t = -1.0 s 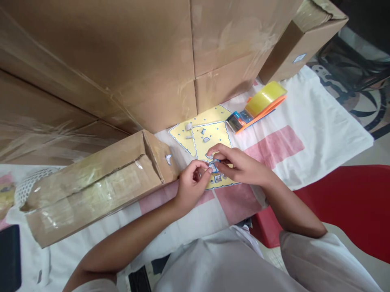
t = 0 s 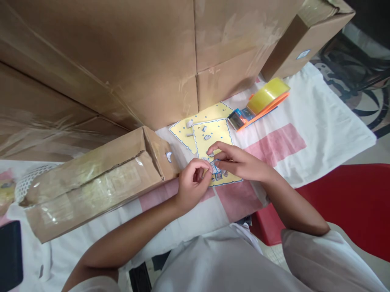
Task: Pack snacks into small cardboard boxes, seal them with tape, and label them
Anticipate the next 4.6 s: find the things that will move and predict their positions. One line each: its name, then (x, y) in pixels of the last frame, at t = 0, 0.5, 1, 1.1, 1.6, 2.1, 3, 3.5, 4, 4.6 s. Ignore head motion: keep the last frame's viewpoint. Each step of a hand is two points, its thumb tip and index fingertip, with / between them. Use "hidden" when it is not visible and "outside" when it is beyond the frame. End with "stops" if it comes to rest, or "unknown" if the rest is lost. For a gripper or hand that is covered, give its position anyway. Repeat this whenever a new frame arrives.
taped small cardboard box: (102, 183) (102, 183) (102, 183) (102, 183) (102, 183) (102, 183) (102, 183) (102, 183) (106, 177) (109, 175)
small blue and white sticker: (213, 165) (211, 163) (211, 164) (211, 164) (212, 164) (212, 163) (211, 178) (174, 158) (167, 158) (165, 157)
left hand: (211, 170)/(208, 170) (209, 170)/(205, 170) (209, 169)/(205, 169) (209, 169)/(206, 169) (208, 169)/(205, 169) (209, 173)/(208, 177) (210, 178)/(202, 176) (34, 241)/outside (35, 215)/(33, 197) (48, 208)/(45, 194)
right hand: (216, 164)/(210, 158) (218, 158)/(211, 152) (219, 150)/(211, 149) (219, 150)/(213, 137) (213, 162)/(220, 168) (212, 155)/(218, 162) (214, 180)/(218, 180) (175, 156)/(184, 160) (160, 160)/(173, 160) (170, 171)/(166, 164)

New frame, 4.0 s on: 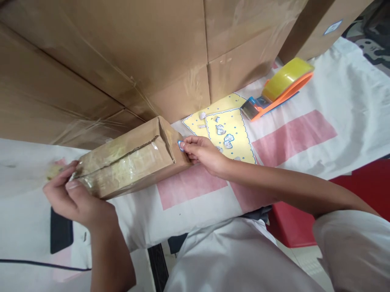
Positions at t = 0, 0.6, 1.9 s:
left hand: (83, 184)/(81, 173) (91, 181)/(88, 170) (90, 182)/(83, 165)
right hand: (175, 146)/(186, 148) (183, 157)/(180, 152) (185, 155)/(175, 142)

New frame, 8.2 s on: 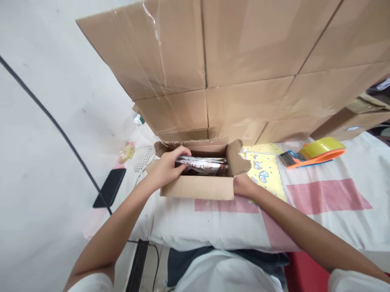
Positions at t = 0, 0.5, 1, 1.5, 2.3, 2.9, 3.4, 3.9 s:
small cardboard box with loose flaps: (200, 170) (195, 170) (195, 168) (196, 164) (195, 167) (195, 167) (195, 167) (198, 170)
Super Meal snack packets: (202, 165) (194, 161) stops
left hand: (186, 161)/(188, 155) (167, 175)/(156, 151) (156, 205)/(158, 157) (166, 152)/(171, 136) (243, 214)/(249, 201) (258, 184)/(257, 183) (249, 210)/(257, 208) (192, 197)/(190, 165)
right hand: (218, 187)/(218, 178) (231, 187)/(232, 157) (232, 172)/(225, 149) (226, 169)/(216, 151) (259, 124)/(245, 128) (257, 124)/(244, 127) (237, 140)/(228, 137) (225, 157)/(218, 149)

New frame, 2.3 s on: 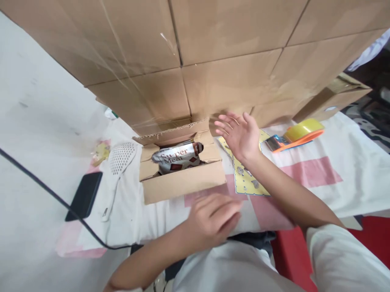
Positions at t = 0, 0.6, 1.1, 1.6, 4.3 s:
left hand: (232, 207)/(239, 194) (246, 172)/(245, 172) (239, 202)/(247, 199) (179, 196)/(173, 161) (274, 172)/(273, 172)
right hand: (246, 110)/(230, 115) (244, 110)/(229, 114) (223, 129)/(213, 126) (211, 150)/(203, 141) (327, 123)/(290, 128)

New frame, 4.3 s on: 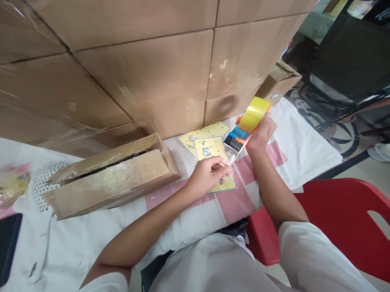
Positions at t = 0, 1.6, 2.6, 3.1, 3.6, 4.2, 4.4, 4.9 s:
small cardboard box with loose flaps: (113, 177) (113, 177) (113, 177) (113, 177) (127, 178) (134, 173) stops
orange and blue tape dispenser with yellowish roll: (247, 126) (242, 136) (242, 131) stops
strip of clear tape: (232, 160) (232, 162) (205, 187) (150, 187) (61, 199) (80, 190) (82, 186) (86, 184)
left hand: (231, 168)/(230, 168) (233, 176)/(239, 174) (192, 203)/(173, 164) (101, 227)/(98, 215) (63, 188)/(77, 167) (56, 209)/(87, 192) (70, 213)/(94, 200) (83, 214)/(93, 211)
right hand: (269, 114)/(243, 120) (256, 114)/(237, 123) (213, 184)/(212, 177) (157, 150)/(186, 167) (10, 203)/(47, 199) (75, 177)/(87, 174) (80, 174)/(91, 168) (62, 170)/(108, 157)

